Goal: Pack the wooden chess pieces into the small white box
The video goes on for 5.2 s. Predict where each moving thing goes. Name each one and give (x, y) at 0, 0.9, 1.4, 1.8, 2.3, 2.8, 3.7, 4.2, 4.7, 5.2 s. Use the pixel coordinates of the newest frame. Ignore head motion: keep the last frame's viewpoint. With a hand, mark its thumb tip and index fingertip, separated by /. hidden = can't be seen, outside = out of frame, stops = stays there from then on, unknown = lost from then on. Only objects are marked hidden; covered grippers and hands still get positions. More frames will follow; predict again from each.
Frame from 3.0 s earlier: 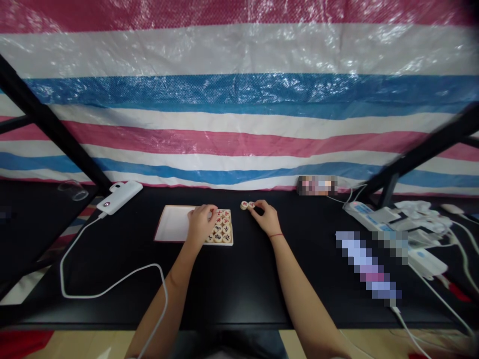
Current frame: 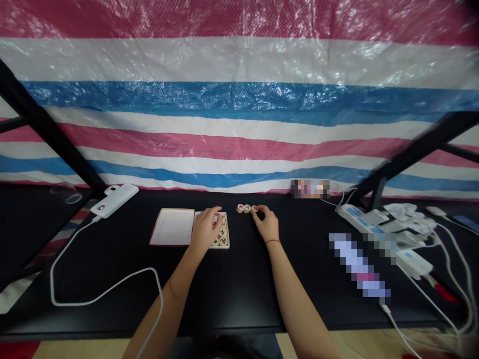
round wooden chess piece, red character: hidden (225, 212) (264, 208) (261, 210) (261, 210) hidden hidden hidden hidden hidden
round wooden chess piece, red character: hidden hidden (215, 209) (226, 216) (269, 207) (262, 208) stops
round wooden chess piece, red character: hidden hidden hidden hidden hidden hidden hidden hidden (199, 224) (220, 215)
left hand: (218, 216)/(221, 208) (224, 214)/(221, 216) (217, 210)/(214, 207) (225, 220)/(226, 214) (228, 221)/(229, 209) (224, 219)/(226, 207) (200, 212)/(204, 210) (197, 219)/(198, 224) (202, 222)/(203, 224) (219, 214)/(219, 214)
right hand: (254, 211)/(255, 209) (226, 221)/(225, 212) (264, 209)/(265, 208) (240, 215)/(241, 209) (266, 207)/(268, 205) (260, 211)/(262, 206) (254, 210)/(252, 206) (225, 217)/(222, 219) (224, 217)/(221, 218) (221, 222)/(219, 216)

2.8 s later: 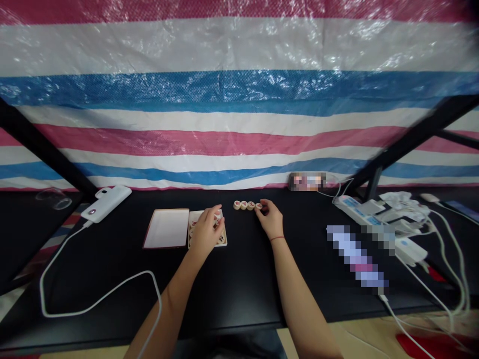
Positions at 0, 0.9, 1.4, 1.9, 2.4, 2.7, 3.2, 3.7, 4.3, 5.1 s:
round wooden chess piece, red character: hidden hidden hidden (194, 224) (216, 215) (230, 213) hidden hidden hidden hidden
round wooden chess piece, red character: hidden hidden hidden hidden hidden (211, 211) (217, 215) (238, 214) stops
round wooden chess piece, red character: hidden hidden hidden hidden hidden hidden hidden hidden (199, 219) (231, 214)
left hand: (220, 218)/(222, 207) (195, 212)/(199, 210) (193, 219)/(194, 225) (197, 223)/(199, 225) (214, 214)/(214, 213) (210, 210)/(208, 209) (217, 216)/(215, 211) (200, 215)/(201, 214) (204, 219)/(203, 218) (213, 217)/(214, 215)
right hand: (257, 208)/(259, 203) (251, 208)/(248, 204) (221, 216)/(219, 218) (221, 217)/(218, 218) (217, 222)/(215, 216) (228, 216)/(228, 211) (222, 224)/(222, 211) (239, 218)/(238, 214) (238, 217)/(238, 215) (234, 218)/(232, 212)

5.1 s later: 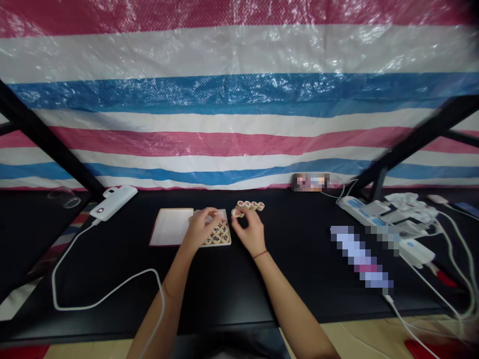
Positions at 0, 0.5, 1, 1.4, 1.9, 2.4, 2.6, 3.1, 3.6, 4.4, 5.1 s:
round wooden chess piece, red character: (235, 212) (249, 213) (249, 213) hidden hidden hidden hidden hidden hidden hidden hidden
round wooden chess piece, red character: hidden hidden (222, 218) (251, 211) stops
round wooden chess piece, red character: hidden hidden hidden hidden hidden hidden (215, 220) (258, 209) (256, 214) hidden hidden
round wooden chess piece, red character: hidden hidden hidden hidden hidden hidden hidden (208, 207) (220, 211) (259, 214) (257, 212)
left hand: (218, 216)/(218, 214) (207, 222)/(206, 224) (220, 219)/(219, 217) (212, 213)/(213, 210) (211, 213)/(213, 211) (217, 223)/(214, 225) (218, 220)/(216, 219) (212, 209)/(208, 206) (221, 217)/(220, 208) (225, 222)/(229, 212) (211, 216)/(214, 214)
right hand: (238, 217)/(237, 211) (249, 215)/(249, 214) (223, 227)/(221, 218) (252, 213)/(252, 210) (248, 215)/(249, 213) (226, 221)/(225, 219) (229, 221)/(225, 217) (257, 210)/(256, 207) (250, 214)/(250, 216) (259, 217)/(260, 214) (256, 214)/(255, 210)

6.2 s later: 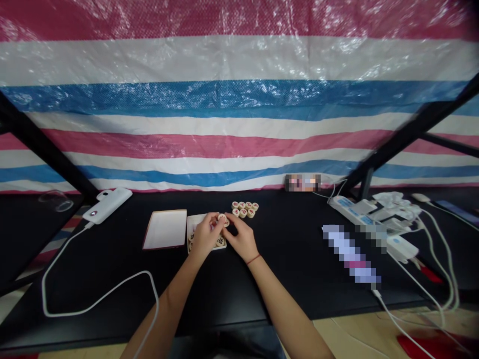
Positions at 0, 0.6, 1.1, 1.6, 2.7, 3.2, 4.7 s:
round wooden chess piece, red character: (222, 217) (258, 216) hidden hidden hidden hidden hidden
round wooden chess piece, red character: hidden (212, 212) (251, 213) (258, 216) stops
left hand: (223, 218)/(220, 218) (214, 215)/(211, 207) (228, 229)/(229, 217) (223, 224)/(226, 215) (193, 226)/(193, 232) (193, 237)/(195, 238) (216, 237)/(215, 228)
right hand: (223, 227)/(222, 216) (257, 215)/(258, 211) (248, 215)/(251, 210) (257, 217)/(258, 215) (220, 224)/(215, 228) (222, 225)/(217, 230) (229, 228)/(227, 223)

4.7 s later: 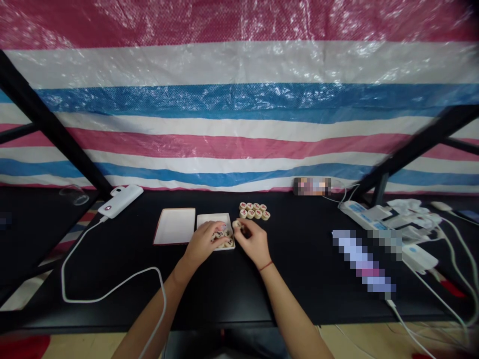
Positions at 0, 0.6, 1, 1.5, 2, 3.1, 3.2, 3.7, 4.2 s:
round wooden chess piece, black character: (237, 225) (244, 223) stops
round wooden chess piece, black character: hidden hidden hidden hidden (222, 230) (252, 226) (252, 226) hidden hidden
round wooden chess piece, black character: hidden hidden hidden hidden hidden (229, 231) (246, 220) (253, 223) (252, 221)
left hand: (225, 235)/(223, 227) (215, 228)/(215, 220) (210, 223)/(213, 221) (211, 231)/(209, 234) (220, 228)/(221, 229) (227, 238)/(230, 227) (227, 238)/(228, 222) (212, 226)/(215, 218) (212, 227)/(216, 220)
right hand: (238, 227)/(236, 222) (244, 226)/(242, 217) (245, 224)/(245, 220) (225, 230)/(225, 230) (221, 237)/(219, 230) (230, 233)/(231, 226) (246, 224)/(247, 219) (252, 227)/(252, 221) (253, 224)/(253, 220)

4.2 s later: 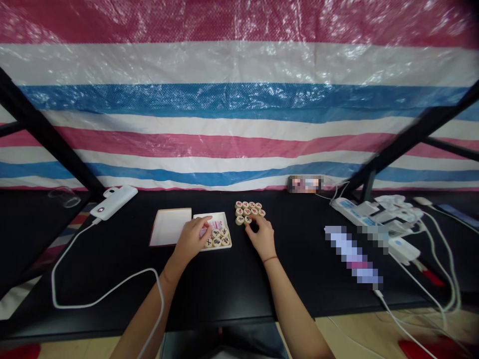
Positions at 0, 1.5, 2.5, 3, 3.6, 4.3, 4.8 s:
round wooden chess piece, black character: hidden (217, 221) (257, 222) stops
left hand: (208, 226)/(212, 220) (218, 224)/(217, 217) (217, 226)/(219, 219) (216, 225)/(218, 220) (215, 225)/(218, 221) (223, 238)/(224, 237) (222, 229)/(224, 223)
right hand: (249, 223)/(248, 218) (255, 221)/(257, 219) (254, 222)/(258, 220) (255, 223)/(257, 221) (255, 221)/(256, 218) (223, 234)/(222, 224) (225, 240)/(224, 230)

